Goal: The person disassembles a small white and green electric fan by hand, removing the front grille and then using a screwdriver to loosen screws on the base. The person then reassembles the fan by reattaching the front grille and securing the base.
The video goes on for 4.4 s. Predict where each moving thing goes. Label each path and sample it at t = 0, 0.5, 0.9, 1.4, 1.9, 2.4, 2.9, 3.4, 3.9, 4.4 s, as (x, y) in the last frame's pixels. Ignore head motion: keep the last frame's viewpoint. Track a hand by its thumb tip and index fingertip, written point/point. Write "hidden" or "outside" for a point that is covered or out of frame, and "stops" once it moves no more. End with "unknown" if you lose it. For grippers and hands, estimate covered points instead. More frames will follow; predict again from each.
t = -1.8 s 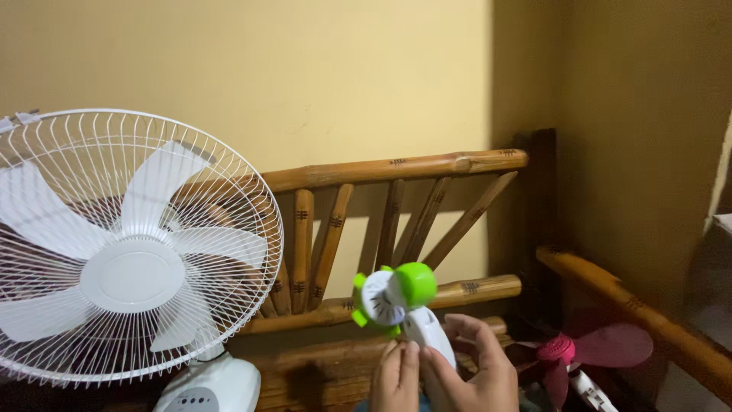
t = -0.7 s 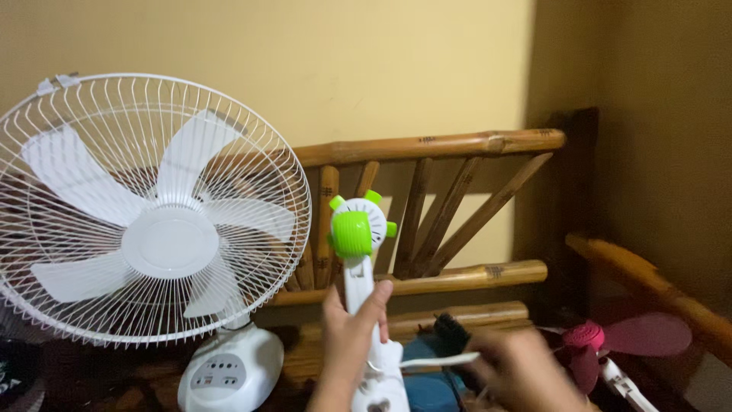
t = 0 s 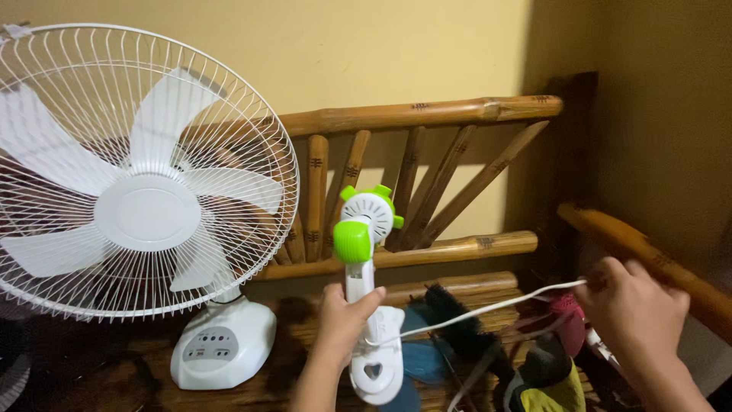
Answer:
small white and green clip fan: (361, 288) (372, 297) (388, 316) (395, 322) (394, 307) (366, 289) (381, 271) (367, 277) (356, 299) (327, 299)
yellow-green cloth: (547, 383) (547, 383) (547, 383) (547, 383) (550, 404) (592, 289) (481, 371) (474, 351) (512, 354) (577, 351)
left hand: (380, 290)/(367, 290) (378, 284)/(370, 267) (387, 300)/(388, 298) (397, 303)/(391, 301) (395, 280)/(395, 276) (368, 258)/(363, 262) (388, 250)/(381, 256) (375, 252)/(362, 264) (353, 261)/(340, 263) (328, 264)/(317, 259)
right hand: (576, 287)/(595, 277) (535, 284)/(535, 264) (520, 295)/(511, 243) (537, 348)/(536, 322) (560, 357)/(567, 348) (640, 263)/(624, 262) (423, 347)/(427, 329) (411, 347)/(411, 332) (479, 348)/(485, 341) (564, 344)/(555, 327)

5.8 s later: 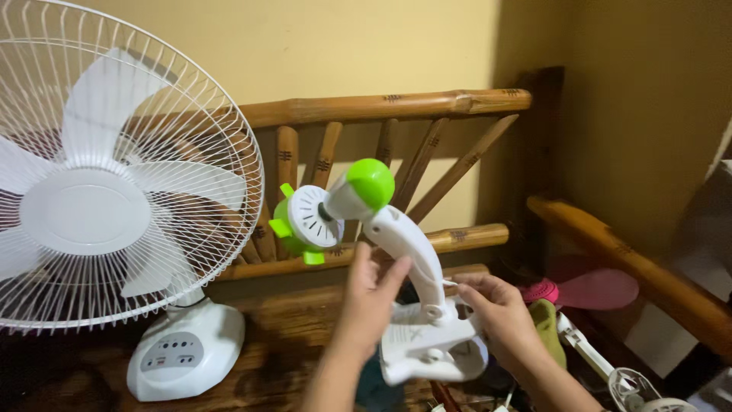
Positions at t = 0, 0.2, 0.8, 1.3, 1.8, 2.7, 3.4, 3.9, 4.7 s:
small white and green clip fan: (406, 252) (390, 263) (366, 265) (342, 270) (355, 245) (320, 276) (313, 279) (297, 285) (304, 288)
left hand: (402, 258)/(390, 243) (383, 254)/(372, 241) (395, 300)/(394, 296) (348, 262)/(347, 252) (379, 269)/(383, 267) (341, 258)/(345, 275) (341, 266)/(341, 276) (319, 265)/(323, 273) (332, 262)/(332, 272)
right hand: (457, 287)/(451, 279) (448, 308)/(438, 293) (433, 329)/(439, 275) (432, 376)/(408, 311) (446, 355)/(420, 310) (439, 404)/(433, 385) (454, 347)/(430, 343) (459, 359)/(447, 331) (414, 378)/(454, 272)

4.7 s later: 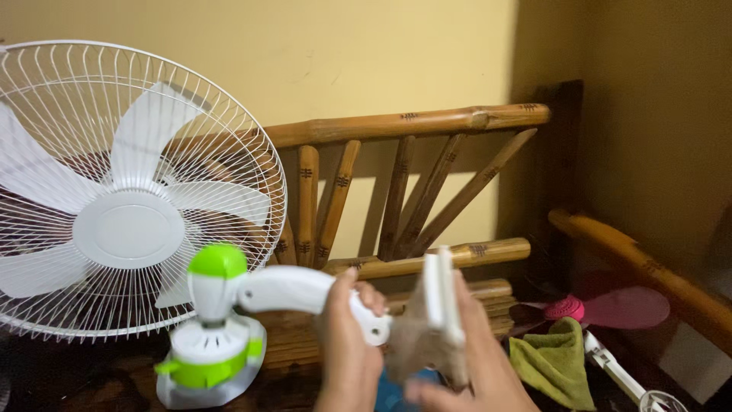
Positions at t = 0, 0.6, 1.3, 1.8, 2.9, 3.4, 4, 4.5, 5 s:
small white and green clip fan: (320, 295) (356, 291) (321, 290) (345, 259) (335, 273) (299, 276) (340, 265) (348, 261) (355, 273)
left hand: (346, 271)/(347, 281) (404, 314)/(398, 307) (343, 266)/(350, 282) (380, 272)/(394, 271) (405, 278)/(399, 266) (364, 276)/(366, 278) (396, 287)/(399, 295) (399, 295)/(394, 295) (405, 296)/(404, 295)
right hand: (424, 384)/(462, 282) (463, 331)/(427, 342) (420, 402)/(447, 311) (446, 337)/(442, 304) (470, 302)/(423, 310) outside outside/(456, 407) (499, 292)/(496, 281) (451, 329)/(447, 317)

